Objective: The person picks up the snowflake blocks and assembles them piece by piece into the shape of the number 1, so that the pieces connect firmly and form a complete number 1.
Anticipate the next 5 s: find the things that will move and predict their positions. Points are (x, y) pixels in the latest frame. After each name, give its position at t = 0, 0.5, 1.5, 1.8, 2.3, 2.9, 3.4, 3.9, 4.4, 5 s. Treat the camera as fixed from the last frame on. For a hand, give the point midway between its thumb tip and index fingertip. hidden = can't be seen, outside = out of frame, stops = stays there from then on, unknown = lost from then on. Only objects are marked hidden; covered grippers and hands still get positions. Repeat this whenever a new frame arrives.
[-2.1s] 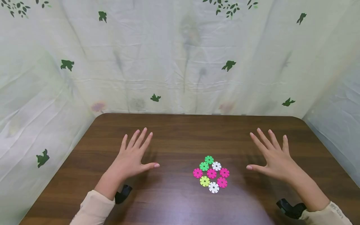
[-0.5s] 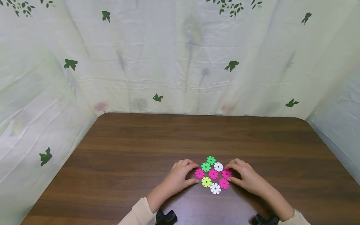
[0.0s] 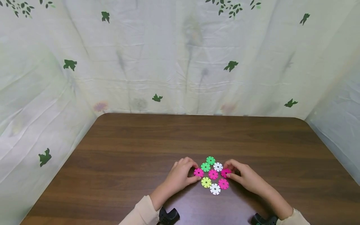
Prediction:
pink snowflake block: (199, 173) (197, 161) (201, 161) (202, 162) (197, 163) (192, 161) (191, 159) (191, 161) (194, 164) (195, 165)
pink snowflake block: (226, 173) (218, 159) (210, 156) (210, 158) (206, 161) (200, 159) (199, 157) (199, 159) (202, 163) (202, 163)
pink snowflake block: (223, 184) (223, 184) (223, 184) (223, 184) (223, 184) (223, 184) (223, 183) (222, 173) (217, 160) (211, 160)
left hand: (194, 173) (193, 161) (196, 160) (196, 162) (200, 163) (196, 159) (195, 158) (195, 160) (198, 163) (200, 164)
right hand: (219, 172) (212, 160) (205, 159) (204, 160) (201, 161) (209, 164) (216, 183) (215, 173) (212, 161) (207, 163)

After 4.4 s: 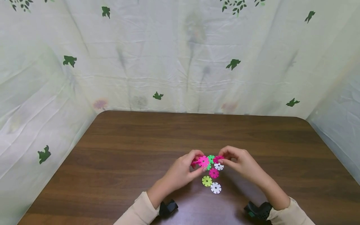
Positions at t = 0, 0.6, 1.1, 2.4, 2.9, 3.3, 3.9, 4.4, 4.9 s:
pink snowflake block: (195, 163) (196, 164) (195, 164) (188, 162) (187, 163) (188, 164) hidden hidden hidden
pink snowflake block: (203, 162) (203, 163) (203, 162) (192, 159) (192, 159) (192, 161) (195, 164) (195, 164) (195, 169)
pink snowflake block: (219, 159) (212, 159) (211, 159) (200, 157) (199, 156) (200, 159) (202, 163) (202, 162) (200, 166)
pink snowflake block: (214, 173) (214, 173) (214, 173) (214, 173) (216, 166) (214, 158) (212, 159) (211, 159) (208, 164)
right hand: (213, 161) (208, 162) (208, 161) (208, 173) (210, 164) (209, 160) (207, 161) (206, 162) (204, 164)

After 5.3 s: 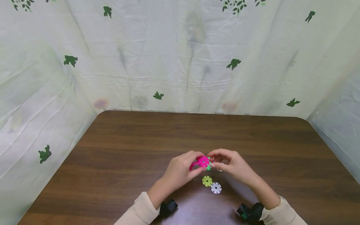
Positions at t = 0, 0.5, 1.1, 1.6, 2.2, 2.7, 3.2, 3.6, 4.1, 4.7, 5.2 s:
pink snowflake block: (196, 164) (189, 156) (190, 157) (193, 162) (195, 166) (192, 164) (189, 162) (186, 161) (182, 159) (187, 163) (187, 164)
pink snowflake block: (204, 161) (197, 153) (197, 155) (200, 161) (202, 165) (200, 164) (198, 165) (191, 157) (186, 154) (191, 159) (192, 161)
white snowflake block: (220, 167) (220, 166) (218, 160) (211, 159) (209, 162) (208, 162) (206, 162) (199, 155) (194, 151) (199, 157) (199, 160)
white snowflake block: (216, 187) (216, 187) (216, 187) (216, 187) (216, 187) (216, 187) (216, 187) (216, 187) (217, 186) (213, 157) (208, 156)
left hand: (199, 162) (193, 154) (193, 155) (198, 162) (200, 166) (200, 163) (201, 162) (194, 156) (189, 153) (194, 159) (196, 161)
right hand: (204, 161) (213, 164) (212, 159) (208, 160) (206, 164) (204, 163) (203, 162) (209, 175) (211, 186) (209, 159) (205, 159)

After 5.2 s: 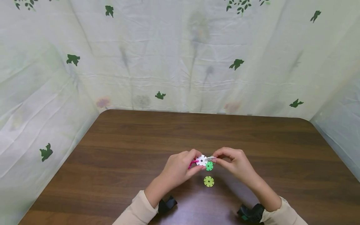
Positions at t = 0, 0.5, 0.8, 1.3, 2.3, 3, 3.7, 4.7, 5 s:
pink snowflake block: hidden hidden hidden (164, 162) (153, 159) (157, 162) (160, 163) (160, 164) (153, 161)
pink snowflake block: (194, 162) (194, 162) (195, 162) (190, 160) (180, 155) (185, 163) (188, 165) hidden hidden
white snowflake block: (201, 161) (202, 161) (201, 160) (195, 161) (184, 151) (190, 159) (192, 161) hidden hidden
white snowflake block: (210, 157) (211, 158) (209, 160) (204, 159) (192, 149) (198, 158) (200, 161) (197, 161) (188, 153)
yellow snowflake block: (209, 181) (209, 181) (209, 181) (209, 181) (210, 180) (210, 157) (207, 159) (204, 160) (196, 151)
left hand: (197, 162) (198, 163) (200, 159) (199, 159) (188, 150) (195, 159) (197, 162) (199, 160) (191, 152)
right hand: (207, 160) (206, 161) (205, 161) (203, 161) (203, 178) (206, 158) (203, 161) (202, 160) (208, 154)

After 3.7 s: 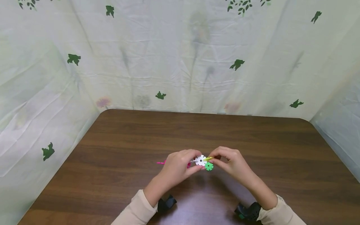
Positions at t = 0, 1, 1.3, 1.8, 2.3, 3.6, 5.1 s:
pink snowflake block: (160, 163) (161, 163) (154, 161) (150, 161) (151, 163) (157, 169) (148, 172)
pink snowflake block: hidden hidden hidden hidden hidden (161, 166) (153, 165)
white snowflake block: (201, 161) (198, 161) (189, 153) (184, 151) (186, 154) (190, 163) (184, 155)
yellow snowflake block: (208, 159) (205, 160) (197, 151) (192, 149) (194, 151) (201, 159) (188, 150)
green snowflake block: (214, 160) (214, 160) (214, 160) (214, 161) (217, 155) (210, 157) (196, 148)
left hand: (198, 162) (200, 160) (192, 152) (188, 150) (189, 152) (198, 160) (191, 149)
right hand: (204, 161) (203, 160) (208, 154) (208, 160) (212, 154) (205, 160) (204, 167)

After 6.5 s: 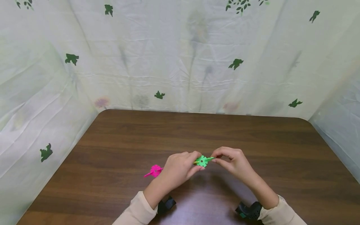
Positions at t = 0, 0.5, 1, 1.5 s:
pink snowflake block: (148, 174) (152, 175) (167, 180) (183, 185)
pink snowflake block: (156, 171) (158, 171) (172, 175) (186, 178)
pink snowflake block: hidden hidden (188, 166) (195, 167)
white snowflake block: hidden hidden (189, 163) (199, 162)
white snowflake block: hidden hidden (195, 161) (205, 157)
yellow snowflake block: (196, 162) (195, 161) (203, 159) (211, 152)
green snowflake block: (202, 161) (203, 159) (211, 155) (217, 147)
green snowflake block: (210, 159) (212, 157) (220, 152) (224, 144)
right hand: (207, 161) (203, 159) (207, 156) (214, 145)

